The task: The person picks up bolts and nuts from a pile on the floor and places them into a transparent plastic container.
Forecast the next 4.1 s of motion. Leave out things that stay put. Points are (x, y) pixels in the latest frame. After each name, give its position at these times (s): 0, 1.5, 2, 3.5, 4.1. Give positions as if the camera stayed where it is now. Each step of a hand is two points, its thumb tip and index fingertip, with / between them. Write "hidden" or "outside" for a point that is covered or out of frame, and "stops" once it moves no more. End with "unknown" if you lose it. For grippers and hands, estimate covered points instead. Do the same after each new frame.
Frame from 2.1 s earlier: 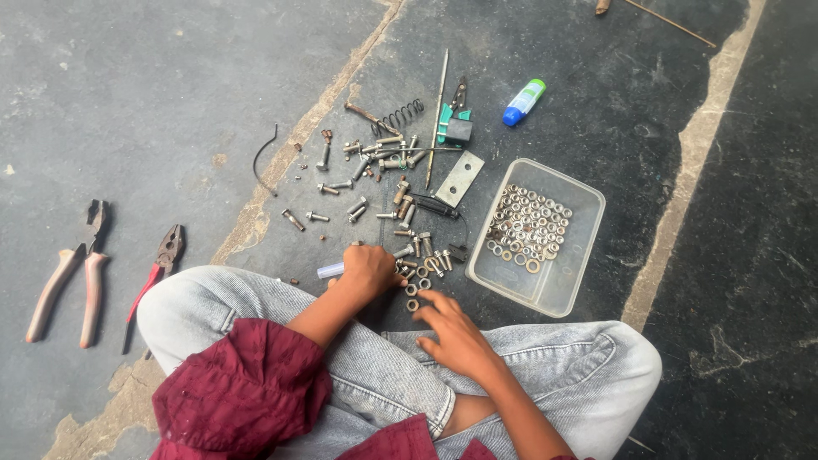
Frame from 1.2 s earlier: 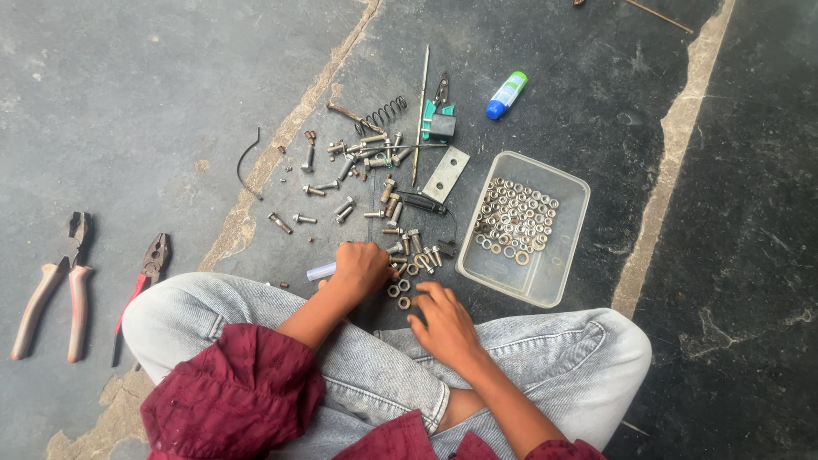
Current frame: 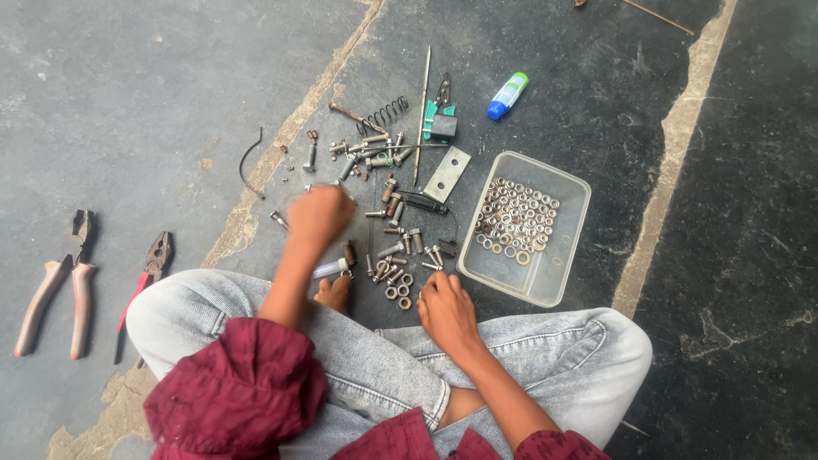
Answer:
left hand: (344, 200)/(334, 205) (541, 257)/(540, 252) (516, 220)/(515, 220) (530, 216)/(530, 215) (381, 257)/(379, 253)
right hand: (420, 303)/(425, 298) (551, 261)/(547, 239) (545, 224)/(536, 219) (592, 228)/(585, 218) (455, 288)/(458, 279)

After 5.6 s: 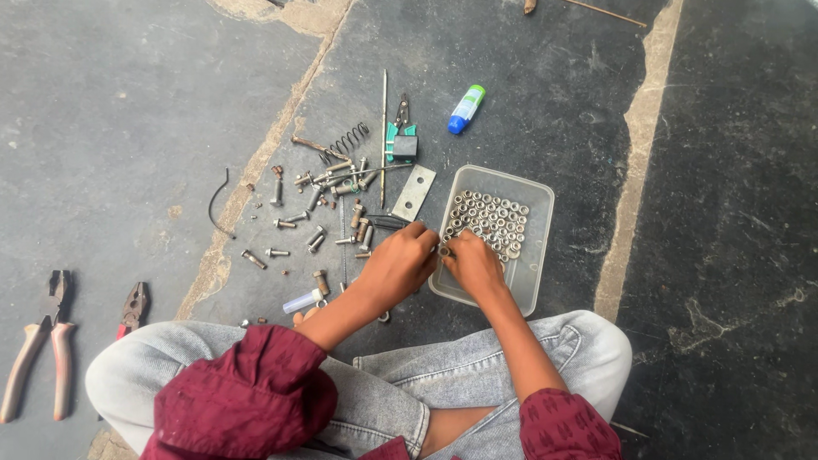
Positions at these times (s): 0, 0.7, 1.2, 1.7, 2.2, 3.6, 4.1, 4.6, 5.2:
left hand: (435, 255)/(427, 250) (450, 254)/(447, 247) (462, 243)/(456, 238) (459, 243)/(452, 238) (461, 246)/(454, 242) (469, 256)/(476, 249) (465, 255)/(462, 251) (392, 247)/(398, 224) (375, 322)/(370, 320)
right hand: (446, 260)/(450, 250) (465, 265)/(454, 256) (464, 261)/(465, 255) (462, 266)/(459, 259) (462, 268)/(460, 260) (489, 266)/(486, 255) (489, 266)/(488, 253) (475, 257)/(477, 244) (402, 314)/(385, 301)

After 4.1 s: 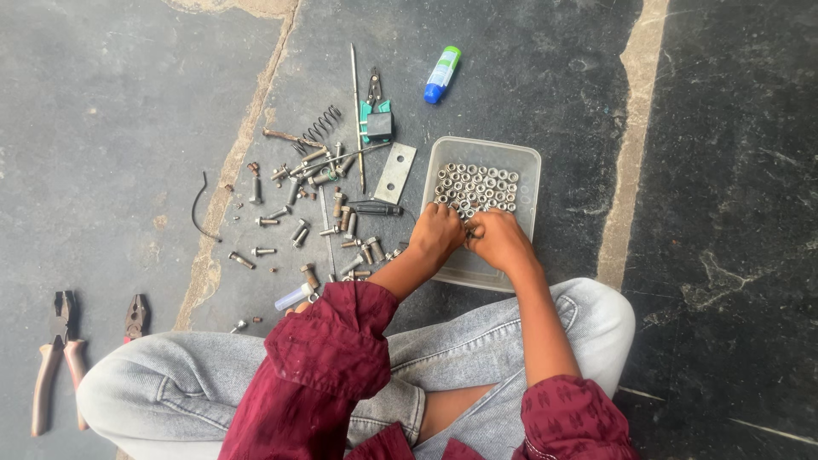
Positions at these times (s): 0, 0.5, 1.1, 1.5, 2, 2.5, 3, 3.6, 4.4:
steel hex nut: (365, 307) (365, 307) hidden hidden hidden (428, 249) (428, 249) (416, 258) (416, 258)
steel hex nut: hidden (365, 291) (362, 288) (359, 286) (357, 283) (364, 267) (364, 265) hidden hidden
left hand: (448, 232)/(446, 228) (355, 239)/(357, 214) (363, 312)/(358, 310) (367, 313)/(363, 310) (362, 297)/(349, 289) (368, 282)/(356, 273) (369, 281)/(357, 270) (321, 258)/(304, 253) (371, 332)/(370, 334)
right hand: (470, 243)/(468, 229) (451, 236)/(452, 221) (383, 303)/(364, 293) (385, 306)/(368, 296) (415, 277)/(414, 261) (426, 259)/(427, 245) (433, 258)/(427, 251) (435, 232)/(434, 225) (346, 301)/(337, 287)

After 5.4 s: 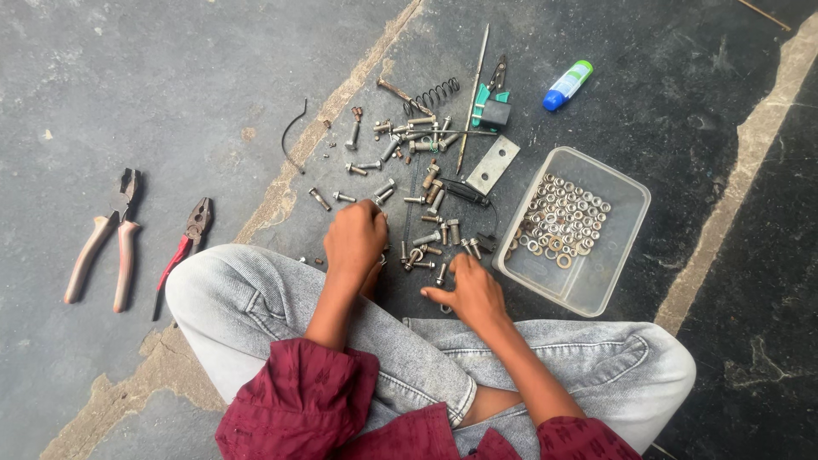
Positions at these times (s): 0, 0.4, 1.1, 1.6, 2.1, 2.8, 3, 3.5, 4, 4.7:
left hand: (380, 215)/(375, 216) (382, 213)/(376, 215) (384, 242)/(381, 240) (408, 269)/(410, 264) (423, 266)/(420, 264) (384, 226)/(365, 217) (385, 230)/(371, 222) (404, 230)/(387, 223) (416, 233)/(400, 228) (420, 241)/(409, 232)
right hand: (425, 294)/(456, 271) (438, 292)/(453, 288) (445, 287)/(457, 278) (444, 285)/(456, 273) (443, 288)/(455, 275) (443, 289)/(454, 274) (443, 289)/(453, 274) (439, 289)/(449, 278) (435, 287)/(446, 274) (431, 284)/(449, 280)

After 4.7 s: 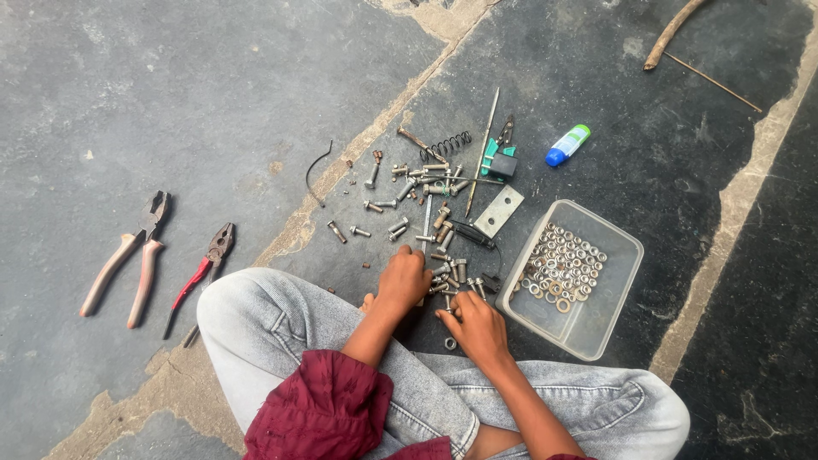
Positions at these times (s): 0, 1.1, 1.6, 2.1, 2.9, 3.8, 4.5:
left hand: (428, 273)/(418, 264) (417, 272)/(417, 262) (422, 268)/(420, 261) (419, 210)/(421, 195) (424, 196)/(426, 196) (546, 290)/(553, 277) (546, 301)/(550, 294)
right hand: (438, 314)/(456, 311) (439, 313)/(461, 318) (439, 311)/(462, 318) (448, 302)/(463, 312) (461, 320)/(475, 325) (555, 297)/(552, 290) (543, 320)/(546, 312)

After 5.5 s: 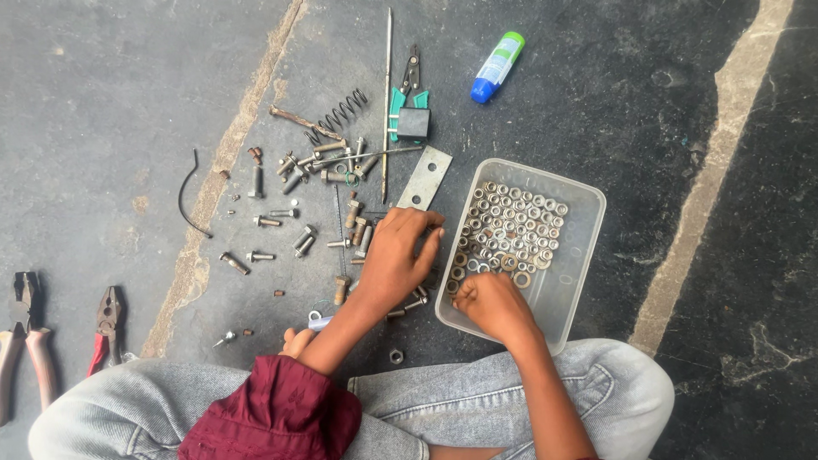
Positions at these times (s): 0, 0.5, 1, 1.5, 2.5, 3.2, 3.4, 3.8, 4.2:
steel hex nut: (396, 356) (396, 356) (396, 356) (396, 356) (396, 356) (458, 321) (478, 309) hidden hidden
left hand: (440, 235)/(438, 222) (437, 231)/(434, 222) (434, 230)/(433, 219) (430, 228)/(429, 218) (392, 296)/(384, 291) (404, 306)/(396, 300) (414, 314)/(411, 303) (471, 267)/(475, 266) (489, 249)/(486, 243)
right hand: (461, 303)/(461, 301) (463, 300)/(462, 292) (468, 292)/(469, 280) (458, 298)/(467, 283) (447, 344)/(451, 329) (396, 379)/(391, 359) (476, 333)/(471, 316) (482, 288)/(487, 271) (479, 284)/(488, 270)

